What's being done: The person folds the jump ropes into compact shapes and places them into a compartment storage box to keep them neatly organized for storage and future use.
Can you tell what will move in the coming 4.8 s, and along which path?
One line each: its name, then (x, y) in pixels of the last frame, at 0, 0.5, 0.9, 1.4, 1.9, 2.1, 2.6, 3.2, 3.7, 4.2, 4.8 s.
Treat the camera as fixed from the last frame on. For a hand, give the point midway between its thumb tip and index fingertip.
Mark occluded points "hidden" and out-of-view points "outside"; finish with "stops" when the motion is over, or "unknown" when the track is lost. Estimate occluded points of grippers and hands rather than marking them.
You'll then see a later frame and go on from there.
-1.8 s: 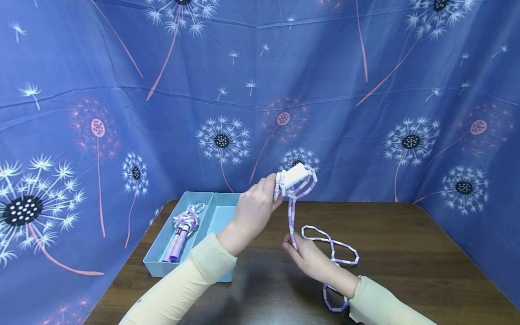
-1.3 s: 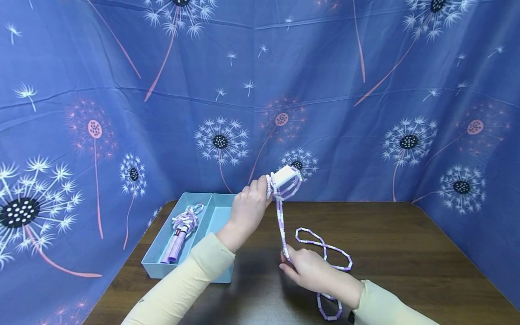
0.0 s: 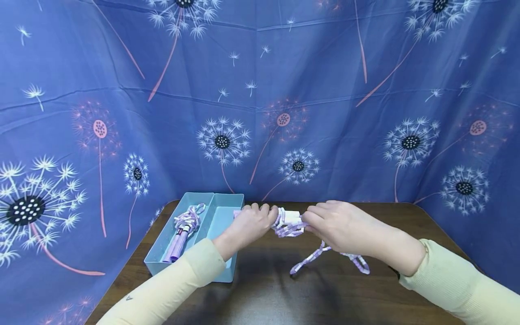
purple and white beaded jump rope: (288, 223) (301, 242) (304, 245) (309, 225) (309, 204) (307, 197) (298, 175) (290, 167) (282, 166) (265, 175) (265, 195)
left hand: (274, 211) (288, 228) (291, 230) (294, 211) (294, 194) (293, 188) (285, 173) (276, 166) (268, 166) (250, 175) (247, 191)
right hand: (312, 228) (322, 207) (327, 202) (321, 208) unknown

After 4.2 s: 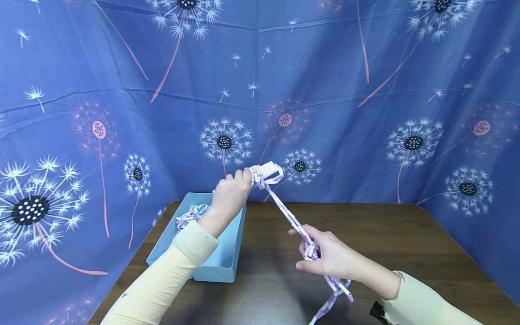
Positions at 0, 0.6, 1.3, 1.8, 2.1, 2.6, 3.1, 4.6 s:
purple and white beaded jump rope: (266, 176) (267, 196) (294, 236) (310, 263) (312, 258) (307, 215) (302, 197) (291, 205)
left hand: (252, 175) (249, 192) (278, 224) (299, 244) (299, 235) (292, 206) (288, 195) (276, 197)
right hand: (299, 252) (312, 238) (318, 216) (321, 204) (323, 206) (312, 217) (312, 214) (308, 229)

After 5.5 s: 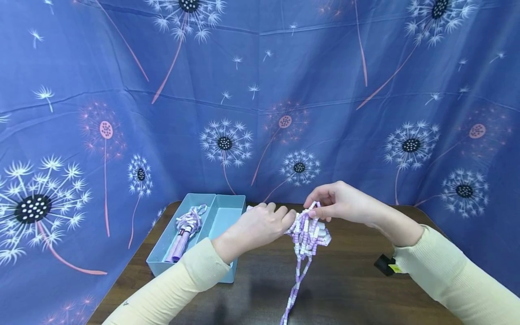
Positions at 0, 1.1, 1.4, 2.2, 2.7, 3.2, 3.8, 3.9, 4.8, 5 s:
purple and white beaded jump rope: (307, 233) (306, 225) (300, 208) (307, 217) (312, 241) (316, 254) (310, 251) (307, 243) (296, 211) (296, 210)
left hand: (291, 217) (295, 208) (291, 199) (300, 212) (304, 235) (307, 250) (301, 247) (299, 241) (290, 213) (289, 211)
right hand: (313, 213) (313, 201) (322, 204) (309, 254) (327, 244) (326, 227) (326, 211) stops

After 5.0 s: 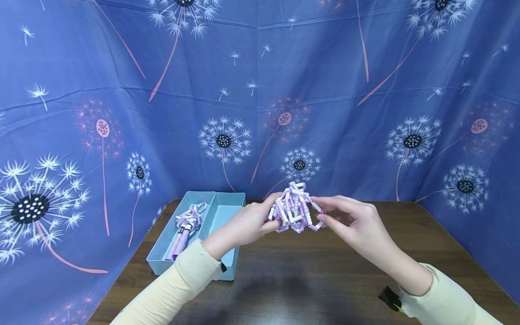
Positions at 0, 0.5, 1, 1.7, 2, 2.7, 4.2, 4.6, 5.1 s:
purple and white beaded jump rope: (294, 209) (298, 220) (298, 224) (301, 228) (304, 231) (305, 236) (291, 209) (301, 203) (307, 207)
left hand: (288, 210) (295, 222) (297, 228) (301, 235) (303, 237) (300, 241) (280, 215) (288, 210) (297, 216)
right hand: (322, 212) (326, 217) (326, 217) (336, 217) (337, 214) (334, 235) (331, 215) (325, 207) (318, 203)

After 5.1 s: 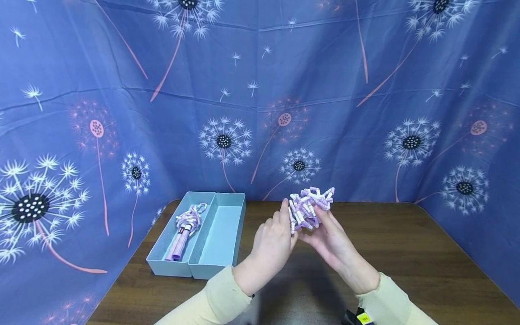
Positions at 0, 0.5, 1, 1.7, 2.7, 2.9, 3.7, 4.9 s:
purple and white beaded jump rope: (307, 208) (309, 213) (307, 217) (309, 214) (276, 191) (264, 186) (234, 194) hidden
left hand: (298, 216) (308, 221) (317, 227) (315, 224) (281, 195) (269, 190) (240, 193) unknown
right hand: (318, 203) (319, 206) (315, 210) (314, 211) (292, 232) (284, 237) (254, 255) unknown

